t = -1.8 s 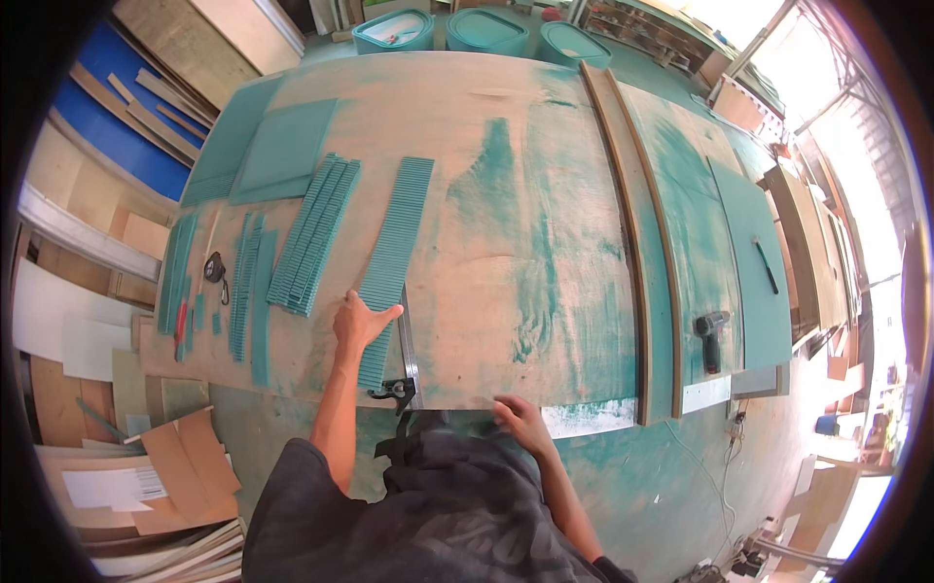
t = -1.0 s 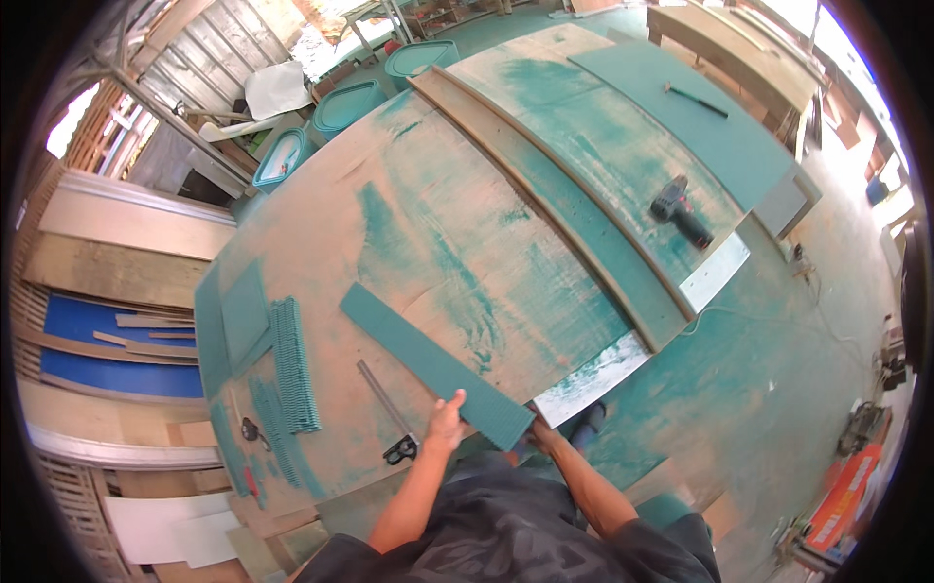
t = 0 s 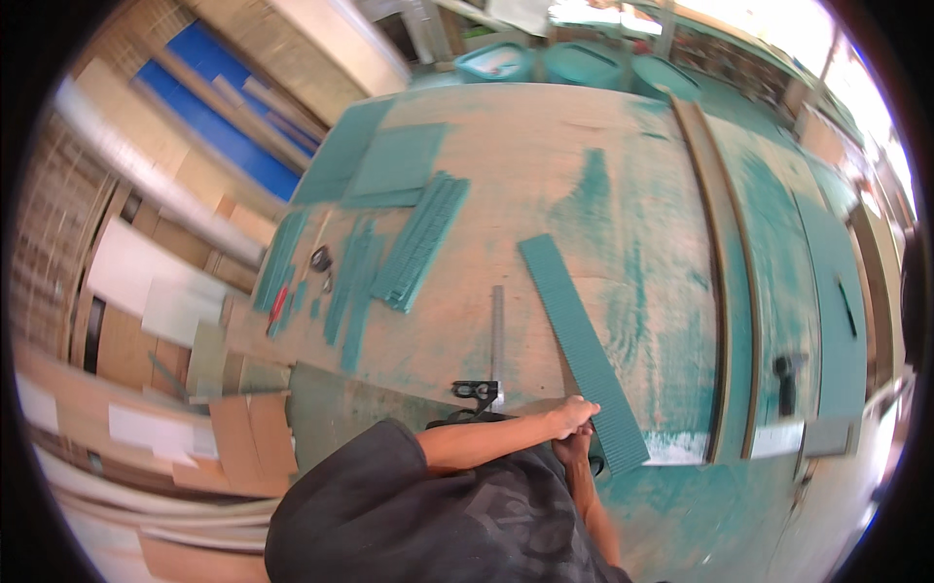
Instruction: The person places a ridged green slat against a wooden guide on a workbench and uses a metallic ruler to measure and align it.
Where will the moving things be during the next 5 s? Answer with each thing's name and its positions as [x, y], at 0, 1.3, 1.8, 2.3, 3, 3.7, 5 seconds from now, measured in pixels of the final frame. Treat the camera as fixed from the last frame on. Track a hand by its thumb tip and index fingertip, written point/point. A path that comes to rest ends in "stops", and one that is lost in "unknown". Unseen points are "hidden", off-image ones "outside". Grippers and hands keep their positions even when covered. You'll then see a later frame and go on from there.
wide ridged green slat: [582, 350] [631, 413] [688, 432] [689, 413] [694, 402] [694, 402] [695, 390]
left hand: [598, 403]/[592, 407] [581, 310]/[585, 316] [692, 357]/[680, 348] [694, 346]/[694, 315] [700, 332]/[699, 304] [701, 330]/[701, 300] [702, 312]/[700, 284]
right hand: [582, 412]/[568, 403] [656, 527]/[658, 521] [656, 542]/[655, 539] [657, 523]/[656, 522] [665, 513]/[665, 511] [664, 515]/[665, 513] [662, 504]/[661, 511]

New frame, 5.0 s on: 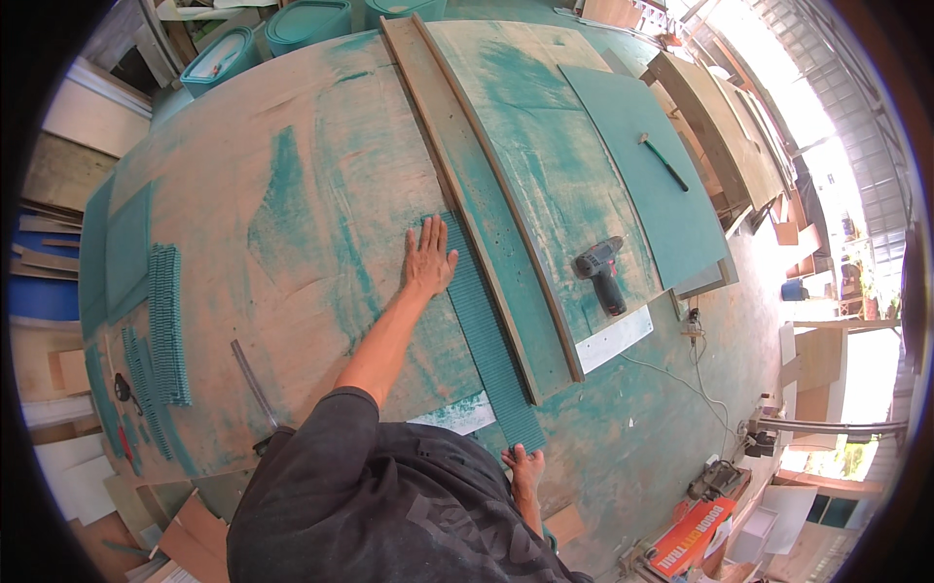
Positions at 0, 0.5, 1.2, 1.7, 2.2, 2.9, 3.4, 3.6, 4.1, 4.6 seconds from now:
wide ridged green slat: [485, 332] [484, 321] [479, 310] [479, 304] [470, 295] [469, 282] [475, 273] stops
left hand: [455, 251]/[442, 221] [450, 241]/[438, 211] [447, 228]/[435, 200] unknown
right hand: [517, 444]/[524, 447] [515, 434]/[523, 440] [511, 424]/[525, 432] [509, 418]/[519, 426] [469, 370]/[484, 345] [467, 333]/[464, 302] [475, 331]/[469, 296] [477, 324]/[470, 293] [479, 317]/[474, 287] [484, 316]/[479, 286]

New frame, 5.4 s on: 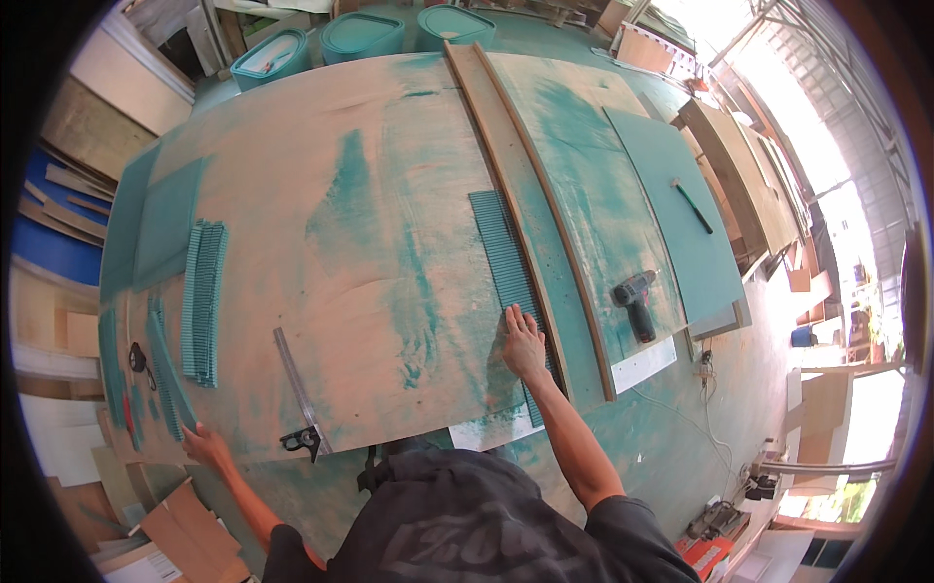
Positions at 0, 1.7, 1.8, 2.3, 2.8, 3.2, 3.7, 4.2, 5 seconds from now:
wide ridged green slat: [514, 299] [512, 303] [512, 303] [512, 297] [509, 288] [508, 280] [505, 273] [501, 260] [502, 256]
smooth green push stick: [175, 382] [536, 308] [537, 305] [536, 298] [534, 289] [531, 281] [528, 270] [524, 260] [530, 275]
left hand: [195, 423]/[180, 425] [521, 316]/[508, 288] [521, 316]/[508, 289] [520, 310]/[508, 283] [517, 300]/[504, 273] [514, 291]/[502, 264] [512, 280]/[500, 254] [508, 269]/[496, 242] [508, 263]/[495, 237]
right hand: [510, 341]/[510, 309] [543, 336]/[546, 308] [544, 336]/[546, 309] [543, 330]/[544, 301] [540, 319]/[541, 291] [539, 310]/[539, 282] [536, 297]/[535, 270] [532, 287]/[532, 259] [539, 307]/[539, 277]

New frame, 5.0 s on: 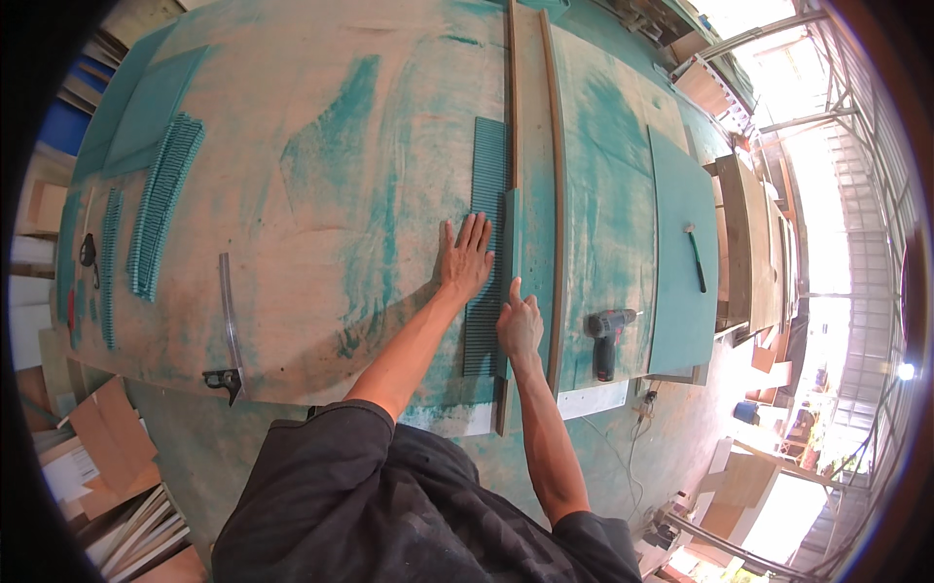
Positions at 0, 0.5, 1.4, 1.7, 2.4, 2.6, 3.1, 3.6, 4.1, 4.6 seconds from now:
wide ridged green slat: [487, 242] [485, 235] [485, 231] [487, 220] [488, 209] [487, 203] [488, 197] [489, 188] [488, 181] [488, 171]
smooth green push stick: [511, 277] [511, 269] [510, 275] [512, 262] [513, 251] stops
left hand: [491, 252]/[488, 220] [490, 252]/[485, 219] [487, 279]/[483, 247] [488, 265]/[483, 233] [490, 252]/[485, 220] unknown
right hand: [508, 309]/[518, 279] [507, 300]/[517, 270] [507, 305]/[516, 275] [508, 290]/[518, 260] [509, 278]/[520, 250] stops

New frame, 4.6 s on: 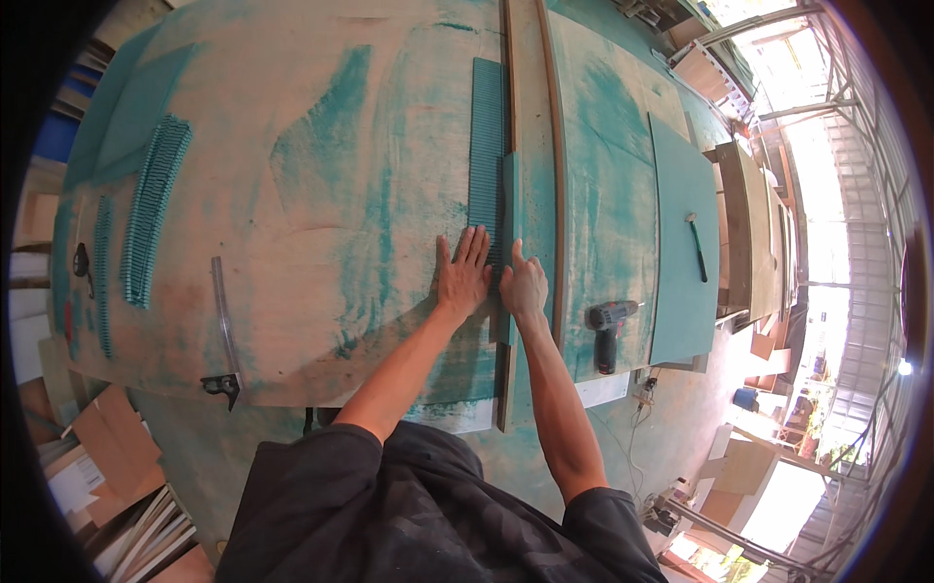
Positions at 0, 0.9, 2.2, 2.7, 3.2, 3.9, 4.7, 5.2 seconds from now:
wide ridged green slat: [486, 163] [487, 142] [487, 127] [487, 122] [482, 112] [450, 122] stops
smooth green push stick: [512, 242] [511, 232] [511, 233] [511, 226] [511, 221] [512, 224] [505, 250] [508, 306]
right hand: [510, 271]/[520, 240] [510, 258]/[520, 229] [510, 263]/[521, 233] [511, 254]/[521, 224] [511, 250]/[521, 220] [509, 254]/[520, 226] [506, 288]/[518, 259] [501, 351]/[516, 324]

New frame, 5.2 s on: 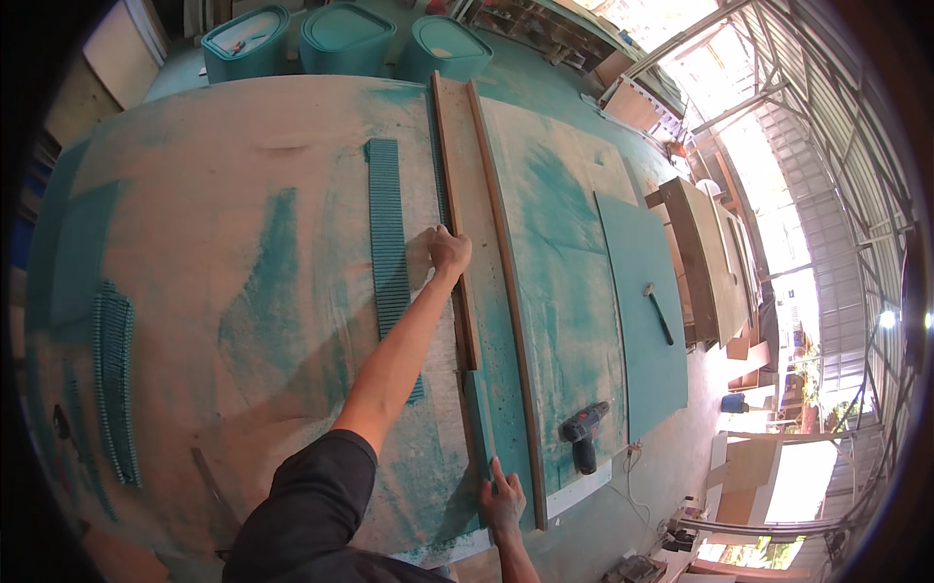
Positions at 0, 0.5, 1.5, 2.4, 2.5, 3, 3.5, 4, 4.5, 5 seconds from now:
wide ridged green slat: [388, 262] [388, 262] [388, 262] [388, 262] [388, 262] [384, 313] [410, 461] [443, 508] [453, 525] [462, 501]
smooth green push stick: [483, 442] [482, 448] [483, 473] [484, 475] [484, 475] [488, 504] [522, 460] [501, 433] stops
thin green offcut strip: [441, 211] [441, 210] [284, 316] [171, 307] stops
left hand: [453, 231]/[438, 227] [462, 236]/[441, 237] [220, 391]/[221, 386] [256, 361]/[232, 354] [348, 369]/[316, 353] [417, 414]/[365, 384] [450, 545]/[435, 537] [493, 578]/[484, 577] [439, 530]/[441, 529] [446, 436]/[431, 434]
right hand: [485, 483]/[494, 457] [487, 492]/[496, 469] [488, 518]/[500, 497] [490, 518]/[500, 500] [492, 523]/[502, 505] [499, 549]/[507, 534] [527, 497]/[536, 480] [522, 474]/[529, 459] outside/[494, 573] [492, 575]/[489, 562]

